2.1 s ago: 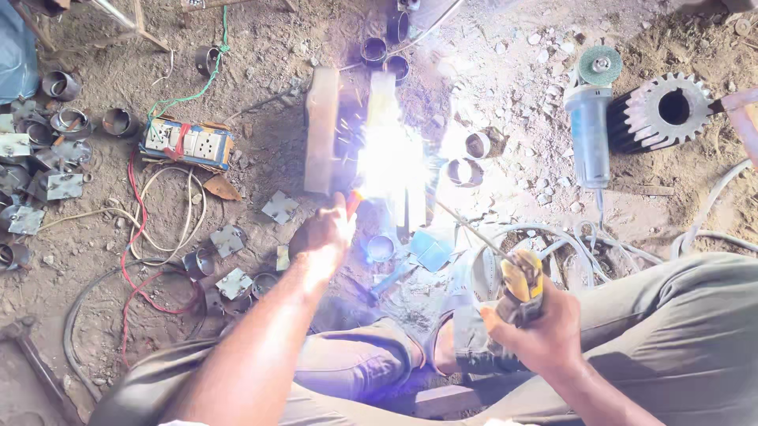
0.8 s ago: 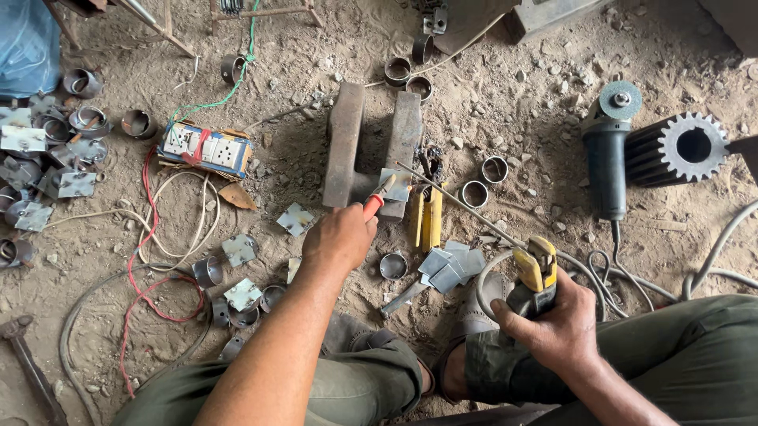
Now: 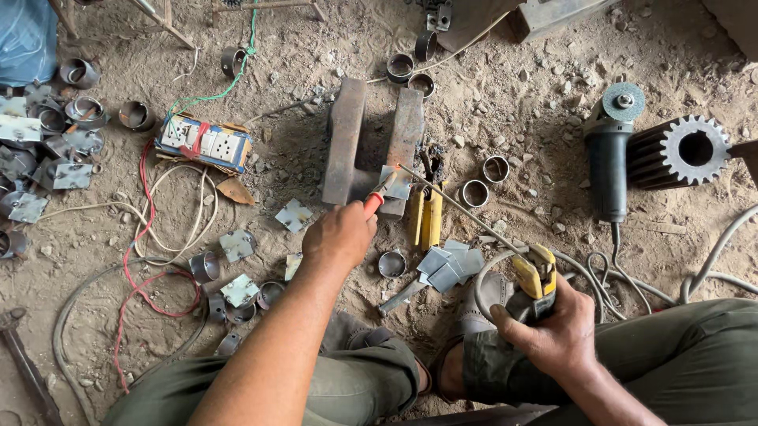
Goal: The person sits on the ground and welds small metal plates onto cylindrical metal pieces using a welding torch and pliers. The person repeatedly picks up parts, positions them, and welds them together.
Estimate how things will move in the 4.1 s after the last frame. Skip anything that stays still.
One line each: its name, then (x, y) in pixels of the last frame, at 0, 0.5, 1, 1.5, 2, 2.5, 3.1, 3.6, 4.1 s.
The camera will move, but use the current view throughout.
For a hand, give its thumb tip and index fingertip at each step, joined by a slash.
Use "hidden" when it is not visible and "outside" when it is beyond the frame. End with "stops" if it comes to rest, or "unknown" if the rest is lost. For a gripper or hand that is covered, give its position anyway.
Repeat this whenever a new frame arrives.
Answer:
yellow and black electrode holder with welding rod: (533, 284) (534, 285) (535, 283) (534, 283) (547, 280) (551, 282) (525, 291) (520, 286) (525, 281)
right hand: (496, 310)/(515, 276) (500, 309)/(518, 279) (498, 310)/(516, 280) (497, 309)/(516, 277) (505, 304)/(529, 292) (509, 307)/(530, 290) (491, 315)/(511, 283) (487, 314)/(506, 279) (487, 308)/(507, 275)

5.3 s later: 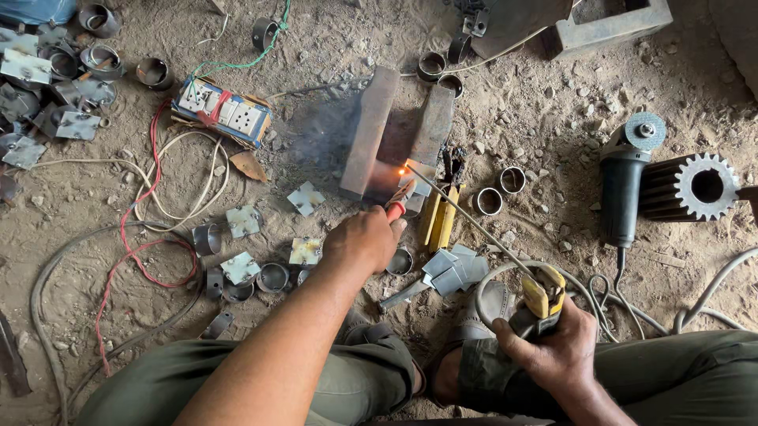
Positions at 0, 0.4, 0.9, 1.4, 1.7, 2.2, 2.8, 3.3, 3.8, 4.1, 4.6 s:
yellow and black electrode holder with welding rod: (541, 302) (534, 303) (548, 306) (582, 330) (557, 340) (538, 345) (538, 346) (535, 344) (537, 344) (548, 343) (541, 343)
left hand: (400, 224)/(379, 224) (401, 225)/(379, 226) (400, 224)/(386, 220) (399, 208)/(375, 218) (398, 208)/(373, 219) (399, 221)/(373, 230) (398, 226)/(374, 231) (399, 227)/(373, 231) (397, 222)/(375, 222) (399, 228)/(375, 228) (400, 229)/(375, 228)
right hand: (499, 324)/(522, 301) (494, 325)/(517, 296) (502, 325)/(523, 306) (533, 350)/(554, 328) (522, 359)/(540, 329) (511, 359)/(533, 326) (511, 359)/(534, 324) (508, 358)/(531, 322) (510, 361)/(531, 322) (513, 358)/(538, 322) (512, 358)/(534, 327)

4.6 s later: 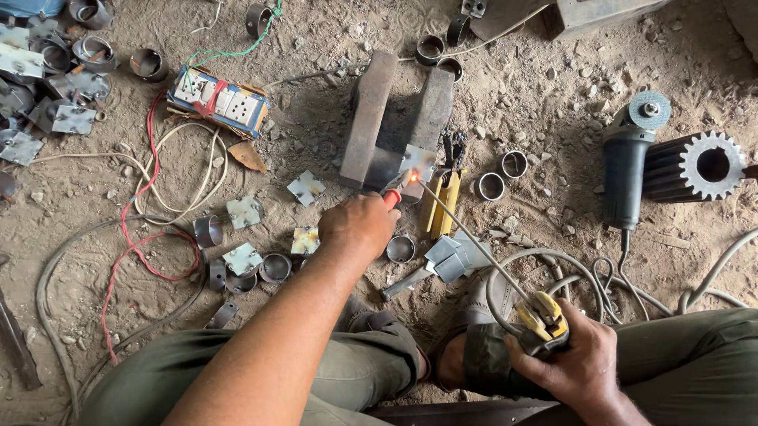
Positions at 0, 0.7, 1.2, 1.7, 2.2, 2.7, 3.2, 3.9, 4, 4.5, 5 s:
yellow and black electrode holder with welding rod: (541, 323) (542, 326) (541, 322) (540, 321) (549, 325) (537, 322) (536, 320) (576, 307) (583, 300) (623, 216) (563, 219)
left hand: (398, 213)/(373, 214) (399, 213)/(374, 214) (398, 213)/(373, 217) (399, 213)/(373, 218) (383, 215)/(367, 201) (399, 213)/(372, 216) (393, 204)/(377, 213) (397, 213)/(373, 212) (398, 213)/(373, 211) (389, 209)/(369, 210) (389, 198)/(369, 213)
right hand: (512, 339)/(535, 308) (512, 339)/(534, 308) (511, 337)/(533, 305) (510, 337)/(531, 302) (511, 337)/(535, 304) (509, 336)/(531, 311) (509, 336)/(529, 306) (528, 321)/(552, 305) (534, 316)/(556, 302) (604, 208)/(607, 207) (571, 202)/(561, 210)

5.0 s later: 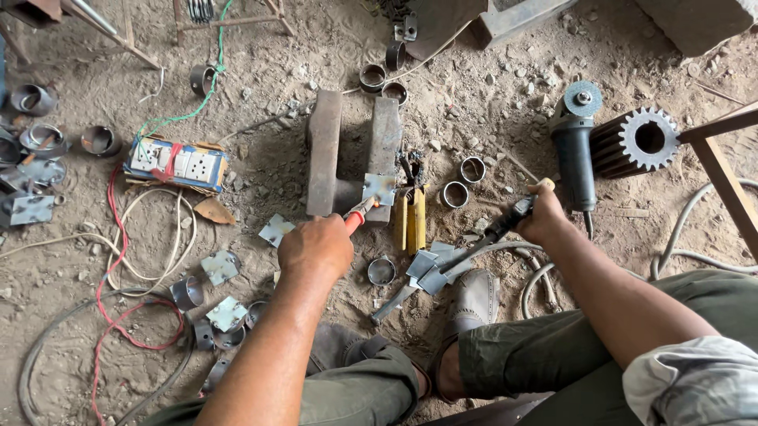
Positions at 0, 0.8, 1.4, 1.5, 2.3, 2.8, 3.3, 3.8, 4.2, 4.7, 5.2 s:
yellow and black electrode holder with welding rod: (525, 206) (501, 214) stops
red-handled pliers: (355, 218) (379, 204) (400, 236) (398, 232) (394, 210) (392, 194) (407, 204) (401, 229) (407, 220) (402, 218) (409, 218)
left hand: (350, 222)/(336, 239) (376, 227)/(374, 222) (285, 259)/(262, 259) (282, 267)/(260, 256) (295, 262)/(277, 265) (295, 236)/(278, 226) (289, 245)/(265, 234) (92, 285)/(97, 271) (84, 293)/(96, 268) (93, 290)/(100, 265) (97, 294)/(102, 267)
right hand: (529, 188)/(522, 197) (426, 204)/(402, 191) (408, 244)/(403, 226) (410, 251)/(404, 220) (402, 215)/(390, 217) (407, 216)/(385, 190) (411, 219)/(396, 191) (413, 246)/(400, 226) (420, 237)/(406, 225) (411, 237)/(401, 229) (427, 235)/(414, 212)

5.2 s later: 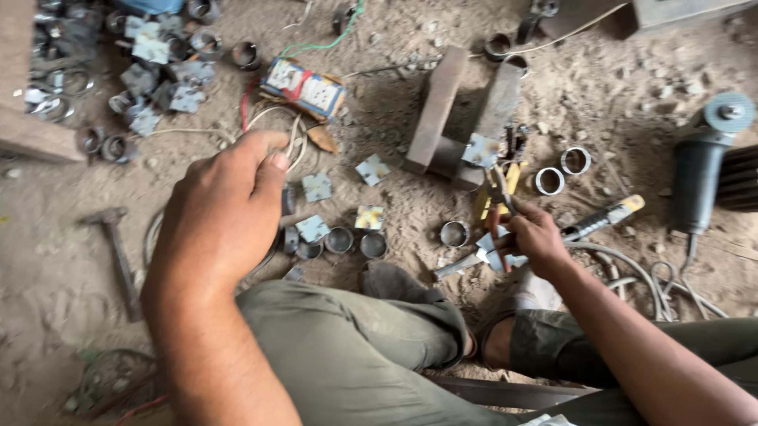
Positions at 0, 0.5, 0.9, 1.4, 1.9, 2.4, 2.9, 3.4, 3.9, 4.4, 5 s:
red-handled pliers: (499, 204) (495, 203) (495, 202) (481, 219) (488, 214) (498, 203) (493, 193) (400, 234) (435, 238) (497, 251) (463, 285)
square metal plate on a ring: (481, 150) (481, 150) (481, 150) (481, 150) (481, 150) (481, 150) (473, 155) (362, 216) (331, 228) stops
left hand: (280, 156)/(279, 141) (303, 167)/(298, 145) (306, 168)/(301, 146) (309, 172)/(304, 155) (304, 170)/(299, 153) (305, 170)/(299, 153) (308, 165)/(304, 145) (304, 168)/(302, 159) (312, 172)/(308, 162) (532, 274)/(531, 259) (495, 228)/(495, 204)
right hand: (513, 224)/(504, 199) (510, 226)/(503, 198) (506, 223)/(508, 195) (485, 238)/(483, 236) (495, 230)/(491, 231) (505, 222)/(498, 226) (499, 214)/(507, 233) (405, 253)/(415, 265) (444, 257)/(448, 270) (514, 274)/(512, 280) (494, 311)/(481, 299)

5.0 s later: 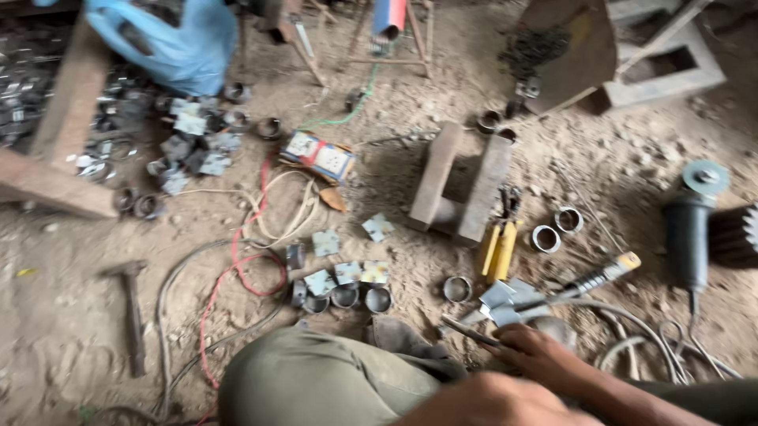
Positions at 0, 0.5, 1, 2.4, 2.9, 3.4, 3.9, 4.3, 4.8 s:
red-handled pliers: (476, 336) (475, 336) (448, 307) stops
short steel pipe ring: (269, 128) (269, 128) (269, 128) (271, 109) (333, 71) (353, 70) (523, 215) (552, 254) (475, 222)
short steel pipe ring with holes: (356, 99) (356, 99) (356, 99) (356, 99) (362, 89) (370, 83) (541, 222) (573, 267) (558, 246)
left hand: (510, 269)/(510, 250) (427, 258)/(426, 230) (403, 248)/(406, 220) (274, 127)/(276, 127) (354, 91)/(349, 92) (371, 97)/(366, 92) (525, 229)/(504, 220) (569, 267)/(551, 256) (471, 231)/(469, 197)
right hand: (508, 363)/(495, 349) (494, 349)/(498, 356) (501, 377)/(492, 367) unknown

